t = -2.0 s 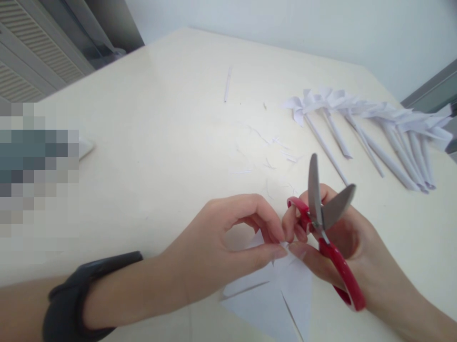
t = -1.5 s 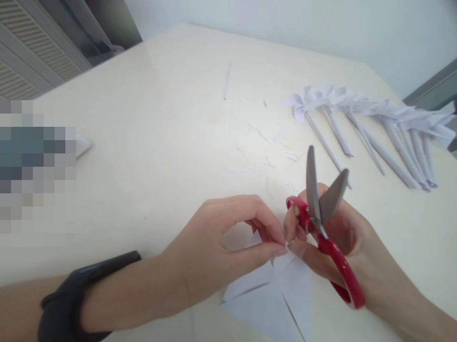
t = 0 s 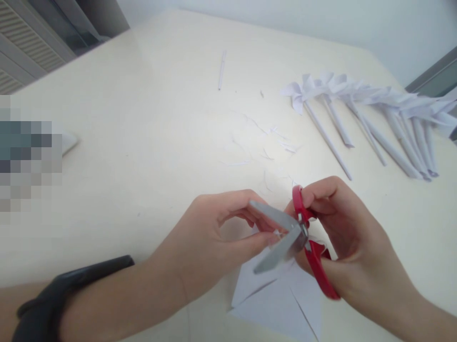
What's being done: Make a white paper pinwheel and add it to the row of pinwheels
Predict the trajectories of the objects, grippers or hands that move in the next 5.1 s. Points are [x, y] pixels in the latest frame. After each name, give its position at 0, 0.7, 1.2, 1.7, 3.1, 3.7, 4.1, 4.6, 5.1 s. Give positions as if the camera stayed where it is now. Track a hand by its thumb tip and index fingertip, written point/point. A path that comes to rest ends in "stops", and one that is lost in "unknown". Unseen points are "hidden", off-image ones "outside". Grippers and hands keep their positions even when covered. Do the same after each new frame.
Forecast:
red-handled scissors: [302, 231] [301, 231] [302, 231] [301, 233] [316, 210] [315, 212] [315, 218] [313, 229] [310, 220]
white paper square with diagonal slits: [283, 282] [283, 282] [284, 284] [289, 287] [278, 279] [272, 280] [265, 281] [259, 288] [259, 294]
left hand: [275, 235]/[279, 235] [276, 231]/[278, 234] [274, 234]/[276, 235] [275, 233]/[275, 238] [269, 238]/[277, 245] [276, 242]/[289, 255] [283, 247]/[291, 262] [282, 257]/[288, 271] [295, 263]/[298, 274]
right hand: [301, 257]/[301, 214] [301, 254]/[301, 214] [302, 257]/[300, 215] [296, 252]/[297, 213] [285, 239]/[291, 209] [289, 243]/[291, 215] [293, 273]/[297, 224] [293, 284]/[295, 230] [292, 274]/[294, 209]

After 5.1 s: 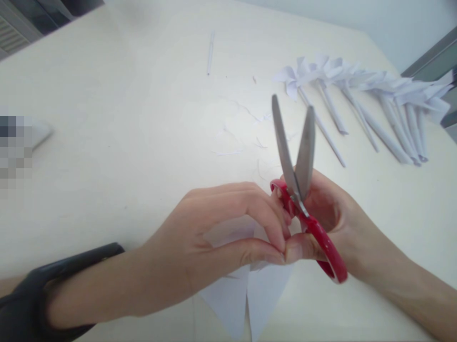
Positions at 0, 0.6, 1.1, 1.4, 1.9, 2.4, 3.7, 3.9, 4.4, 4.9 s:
red-handled scissors: [301, 206] [299, 205] [309, 191] [304, 203] [308, 196] [300, 202] stops
white paper square with diagonal slits: [249, 280] [267, 296] [258, 289] [256, 280] [250, 279] [235, 257] [238, 255] [241, 261] stops
left hand: [285, 248]/[288, 258] [285, 251]/[284, 250] [269, 224]/[272, 219] [265, 223]/[272, 211] [261, 221]/[244, 206] [250, 195]/[202, 181] [237, 212]/[199, 183] [239, 212]/[198, 184] [242, 212]/[196, 186] [242, 209]/[202, 186]
right hand: [282, 259]/[285, 196] [280, 258]/[286, 194] [282, 235]/[293, 193] [276, 238]/[281, 192] [278, 230]/[289, 196] [285, 216]/[300, 180] [298, 221]/[311, 195] [296, 219]/[310, 194] [304, 220]/[314, 198] [301, 219]/[312, 196]

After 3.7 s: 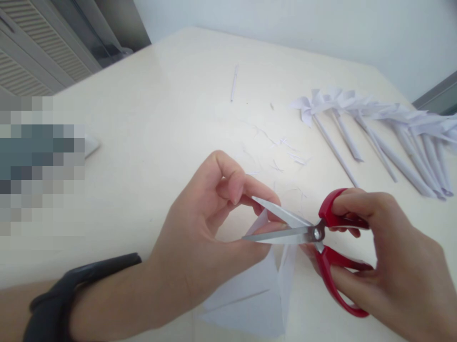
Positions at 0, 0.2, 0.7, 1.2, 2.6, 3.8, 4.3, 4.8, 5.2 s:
red-handled scissors: [317, 234] [319, 233] [320, 234] [320, 233] [322, 239] [323, 243] stops
white paper square with diagonal slits: [269, 286] [273, 293] [272, 293] [270, 293] [272, 296] [270, 293] [269, 291] [268, 289] [267, 288]
left hand: [262, 237]/[237, 211] [265, 238]/[238, 212] [267, 238]/[235, 213] [266, 235]/[239, 213] [279, 236]/[238, 205] [278, 236]/[241, 209] [269, 239]/[241, 210] [279, 231]/[237, 212] [277, 235]/[237, 212]
right hand: [319, 251]/[335, 226] [317, 249]/[333, 225] [325, 250]/[338, 230] [322, 249]/[335, 227] [338, 250]/[339, 230] [334, 250]/[343, 234] [331, 248]/[341, 234] [333, 247]/[342, 233] [330, 247]/[338, 232]

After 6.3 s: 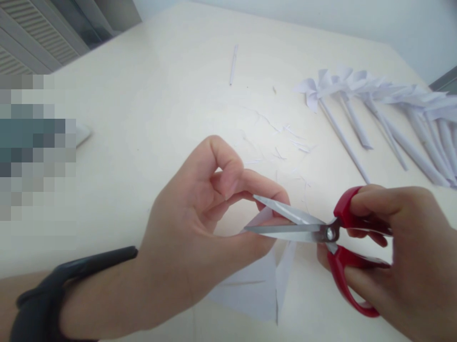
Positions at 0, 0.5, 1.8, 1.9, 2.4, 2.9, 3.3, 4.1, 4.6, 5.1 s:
red-handled scissors: [330, 233] [329, 233] [326, 228] [327, 228] [326, 231] [325, 229] [326, 228] [324, 229] [323, 225] [306, 197]
white paper square with diagonal slits: [266, 279] [267, 274] [263, 286] [264, 287] [265, 279] [265, 284] [265, 287] [264, 282] [267, 286] [278, 287]
left hand: [276, 224]/[241, 202] [281, 224]/[248, 208] [269, 224]/[233, 206] [271, 225]/[234, 207] [273, 224]/[236, 211] [274, 226]/[235, 209] [268, 224]/[233, 203] [274, 226]/[228, 210] [274, 220]/[229, 208] [277, 221]/[257, 208]
right hand: [342, 246]/[347, 226] [333, 242]/[347, 225] [336, 244]/[347, 226] [339, 244]/[350, 227] [334, 242]/[345, 224] [331, 244]/[344, 224] [333, 246]/[347, 228] [330, 244]/[339, 223] [323, 236]/[341, 221] [315, 208]/[317, 195]

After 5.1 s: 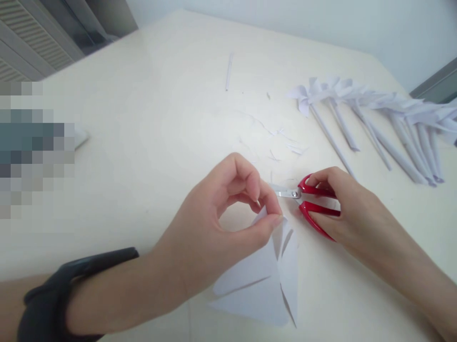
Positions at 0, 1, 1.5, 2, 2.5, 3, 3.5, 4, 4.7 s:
red-handled scissors: [298, 196] [297, 206] stops
white paper square with diagonal slits: [272, 274] [285, 284] [310, 274] [318, 284] [297, 210] [288, 237] [292, 261] [289, 283] [283, 285]
left hand: [271, 216]/[252, 204] [283, 230]/[275, 220] [279, 197]/[277, 204] [287, 255]/[294, 258] [276, 199]/[284, 193] [278, 200]/[279, 202] [278, 236]/[286, 232] [288, 237]/[287, 243] [284, 234]/[285, 244]
right hand: [307, 206]/[309, 193] [293, 254]/[299, 245] [307, 237]/[316, 250] [300, 233]/[309, 239] unknown

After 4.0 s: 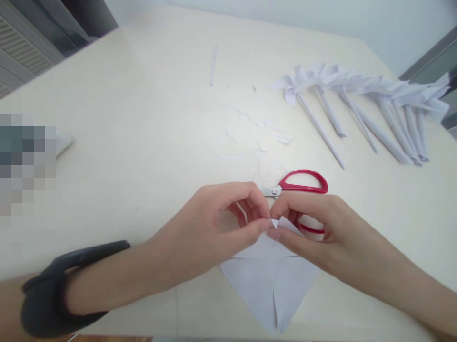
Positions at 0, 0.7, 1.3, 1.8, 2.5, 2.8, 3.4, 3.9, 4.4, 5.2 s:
white paper square with diagonal slits: [272, 264] [266, 267] stops
left hand: [271, 222]/[270, 228] [268, 220]/[268, 229] [268, 224]/[266, 234] [268, 227]/[266, 233] [264, 222]/[262, 231] [262, 222]/[264, 232] [263, 224]/[263, 235] [267, 220]/[269, 231] [267, 221]/[270, 233] [268, 238]/[268, 249]
right hand: [274, 231]/[275, 236] [281, 225]/[283, 236] [279, 227]/[279, 234] [280, 228]/[281, 232] [282, 225]/[282, 233] [277, 227]/[280, 231] [282, 231]/[286, 235] [281, 218]/[288, 228] [278, 218]/[283, 228] [276, 238]/[282, 237]

